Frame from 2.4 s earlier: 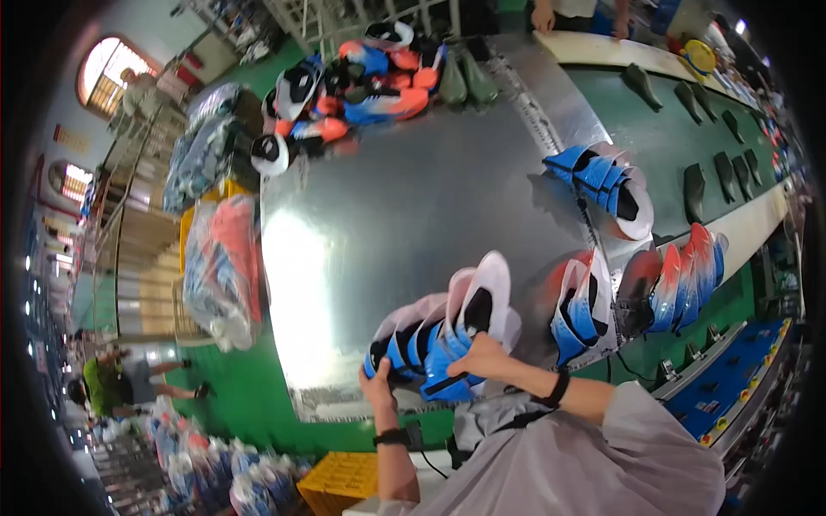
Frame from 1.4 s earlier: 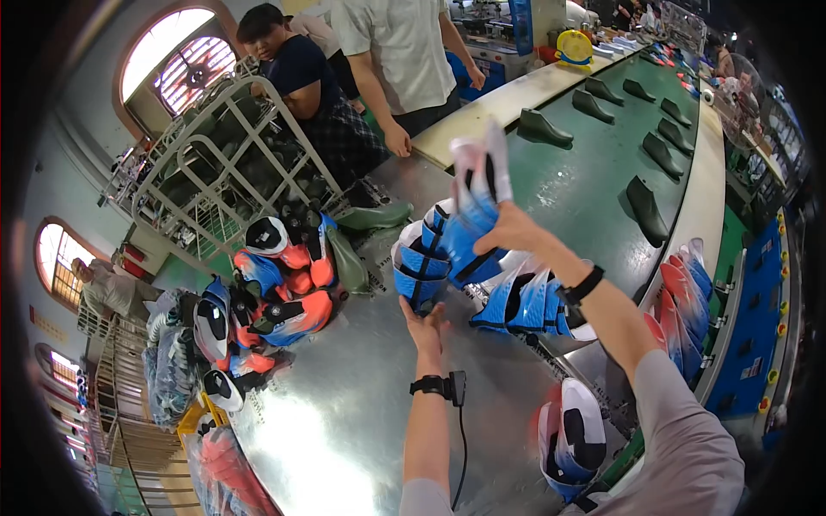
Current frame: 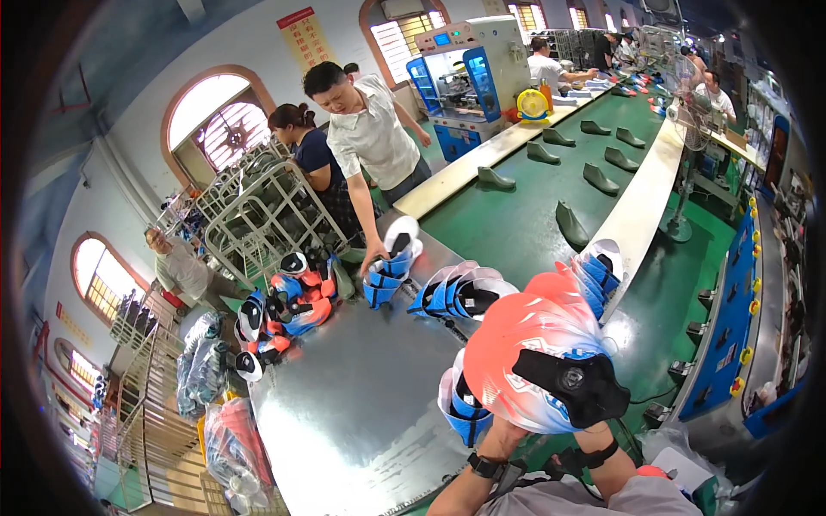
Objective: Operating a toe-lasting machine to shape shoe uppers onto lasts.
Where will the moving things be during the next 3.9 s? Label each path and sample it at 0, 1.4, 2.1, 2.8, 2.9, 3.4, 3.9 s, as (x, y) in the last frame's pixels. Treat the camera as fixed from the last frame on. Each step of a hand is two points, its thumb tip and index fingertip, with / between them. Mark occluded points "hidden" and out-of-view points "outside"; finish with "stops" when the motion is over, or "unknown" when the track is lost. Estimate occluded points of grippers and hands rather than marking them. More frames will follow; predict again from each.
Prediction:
coral and blue shoe upper: (542, 355) (737, 227) (770, 196) (794, 177) (792, 163) hidden hidden
coral and blue shoe upper: hidden (704, 211) (742, 195) (752, 183) (753, 178) (759, 179) (760, 182)
left hand: (510, 386)/(525, 379) (725, 225)/(728, 224) (745, 191)/(747, 197) (748, 162)/(753, 172) (746, 158)/(753, 168) (749, 154)/(757, 164) (749, 154)/(758, 163)
right hand: (590, 377)/(572, 361) (746, 260)/(753, 256) (769, 217)/(773, 213) (790, 185)/(792, 181) (788, 176)/(790, 168) (795, 175)/(796, 172) unknown

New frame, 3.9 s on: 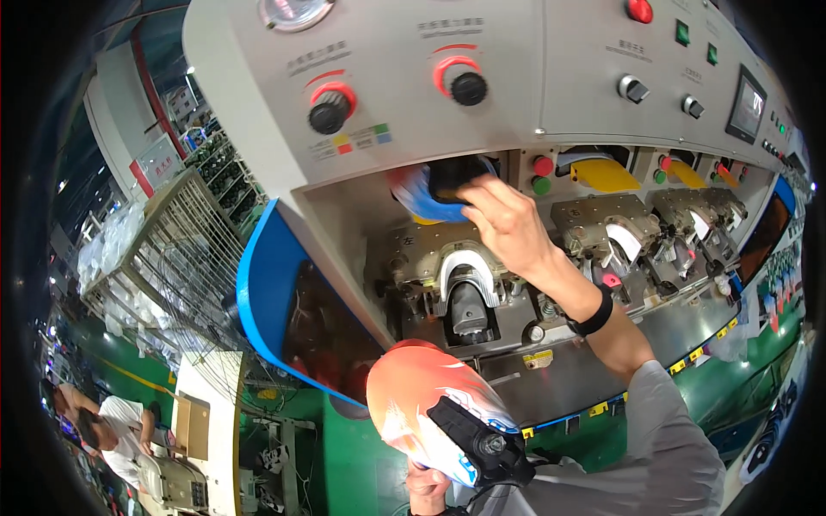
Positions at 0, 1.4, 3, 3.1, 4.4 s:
coral and blue shoe upper: (443, 413) (449, 390) (602, 162) stops
coral and blue shoe upper: hidden hidden (588, 369) (590, 367) (679, 164)
left hand: (438, 481)/(431, 438) (443, 447)/(434, 405) (607, 407)/(573, 369) (611, 405)/(574, 368) (692, 324)/(678, 324)
right hand: (471, 212)/(466, 196) (543, 182)/(551, 195) (648, 173)/(650, 176) (649, 178)/(650, 186) (688, 169)/(688, 160)

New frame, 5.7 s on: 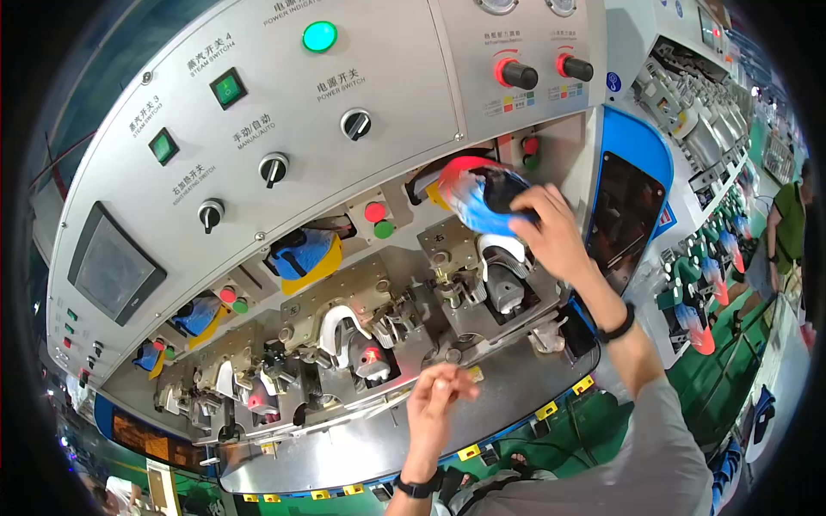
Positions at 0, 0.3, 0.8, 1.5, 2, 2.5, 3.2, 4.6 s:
coral and blue shoe upper: (488, 196) (448, 179) stops
left hand: (439, 376)/(448, 365) (385, 434)/(397, 430) (372, 473)/(379, 468) outside outside (211, 507)/(221, 502) (171, 462)/(181, 460) (160, 450)/(172, 448)
right hand: (511, 229)/(517, 214) (458, 180)/(462, 164) (525, 161)/(525, 176) (309, 364)/(317, 374) (214, 447)/(221, 446) (218, 438)/(223, 435) (148, 367)/(142, 352) (146, 359)/(149, 348)

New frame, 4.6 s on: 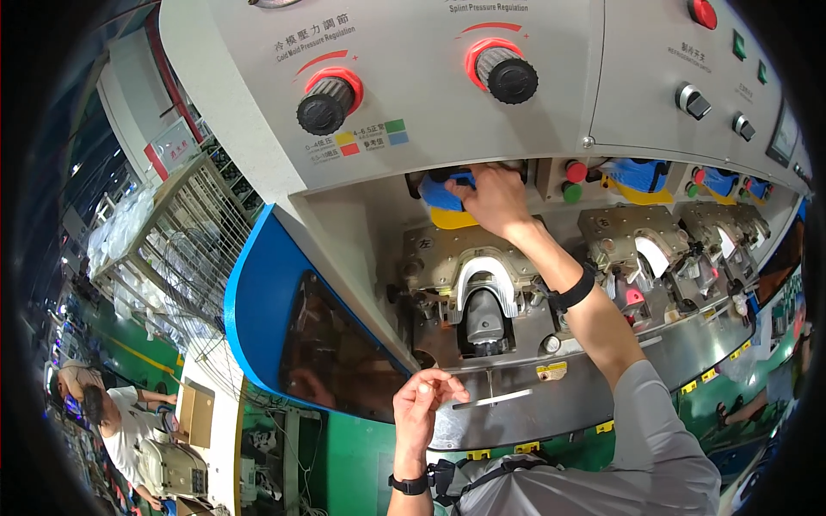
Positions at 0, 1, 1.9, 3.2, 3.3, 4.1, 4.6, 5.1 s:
coral and blue shoe upper: (447, 188) (483, 365) (484, 351) (482, 353) (484, 353) (493, 345) stops
coral and blue shoe upper: (638, 174) (638, 174) (638, 174) (638, 174) (638, 174) (645, 187) (615, 350) (621, 320)
left hand: (423, 385)/(449, 376) (440, 376)/(451, 370) (439, 366)/(449, 362) (441, 363)/(449, 361) (444, 362)/(452, 359) (537, 393)/(550, 380) (599, 354)/(606, 348) (597, 319)/(601, 320)
right hand: (453, 182)/(467, 166) (524, 378)/(519, 391) (525, 353)/(519, 371) (518, 352)/(511, 367) (519, 352)/(511, 367) (667, 214)/(669, 197) (692, 357)/(679, 359) (657, 317)/(652, 334)

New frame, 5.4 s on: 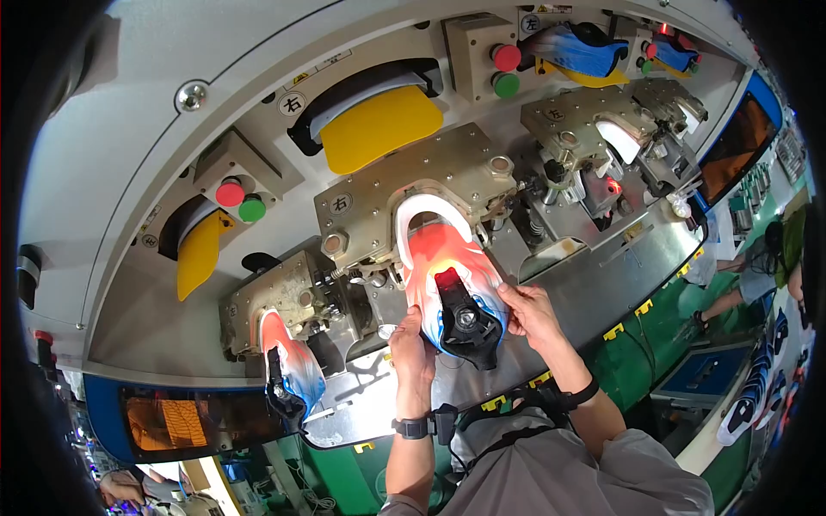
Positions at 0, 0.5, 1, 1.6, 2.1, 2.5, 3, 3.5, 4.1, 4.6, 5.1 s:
coral and blue shoe upper: (578, 50) (578, 50) (578, 50) (578, 50) (578, 50) (624, 121) (604, 253) (604, 218) (600, 216) (599, 216) (594, 221)
left hand: (412, 307)/(424, 305) (411, 307)/(423, 303) (412, 305)/(424, 300) (413, 304)/(426, 298) (354, 363)/(370, 368) (562, 316)/(566, 288) (584, 267)/(590, 255) (572, 226)/(580, 228) (567, 226)/(576, 226) (562, 229)/(570, 227) (557, 232)/(563, 231)
right hand: (502, 285)/(499, 302) (500, 283)/(498, 301) (500, 283)/(498, 300) (496, 287)/(493, 301) (626, 113)/(629, 94) (650, 173)/(649, 155) (667, 253)/(654, 263) (638, 211)/(637, 227) (631, 211)/(630, 227) (628, 212)/(627, 225) (621, 217)/(619, 228)

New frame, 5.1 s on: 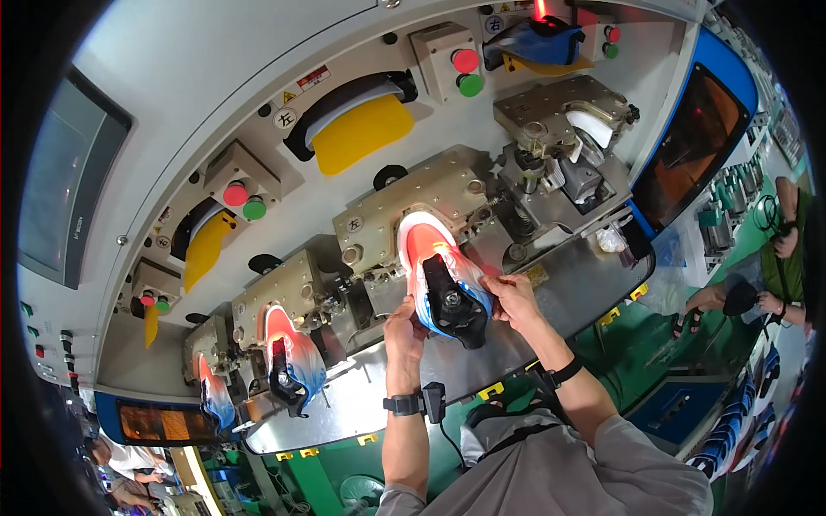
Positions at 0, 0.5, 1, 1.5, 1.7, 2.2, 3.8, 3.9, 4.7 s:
coral and blue shoe upper: (538, 43) (538, 43) (601, 136) (605, 225) (592, 201) (590, 198) (590, 197) (590, 197) hidden
left hand: (404, 298)/(416, 295) (362, 346)/(376, 352) (530, 280)/(547, 259) (567, 234)/(571, 226) (557, 210)/(564, 209) (553, 209)/(558, 208) (571, 221)/(584, 205) (593, 185)/(623, 198) (711, 433)/(685, 463)
right hand: (485, 276)/(483, 288) (559, 158)/(561, 141) (632, 196)/(631, 180) (641, 225)/(635, 240) (622, 202)/(620, 218) (616, 194)/(614, 209) (597, 203)/(594, 211) (595, 203)/(587, 213) (759, 404)/(763, 402)

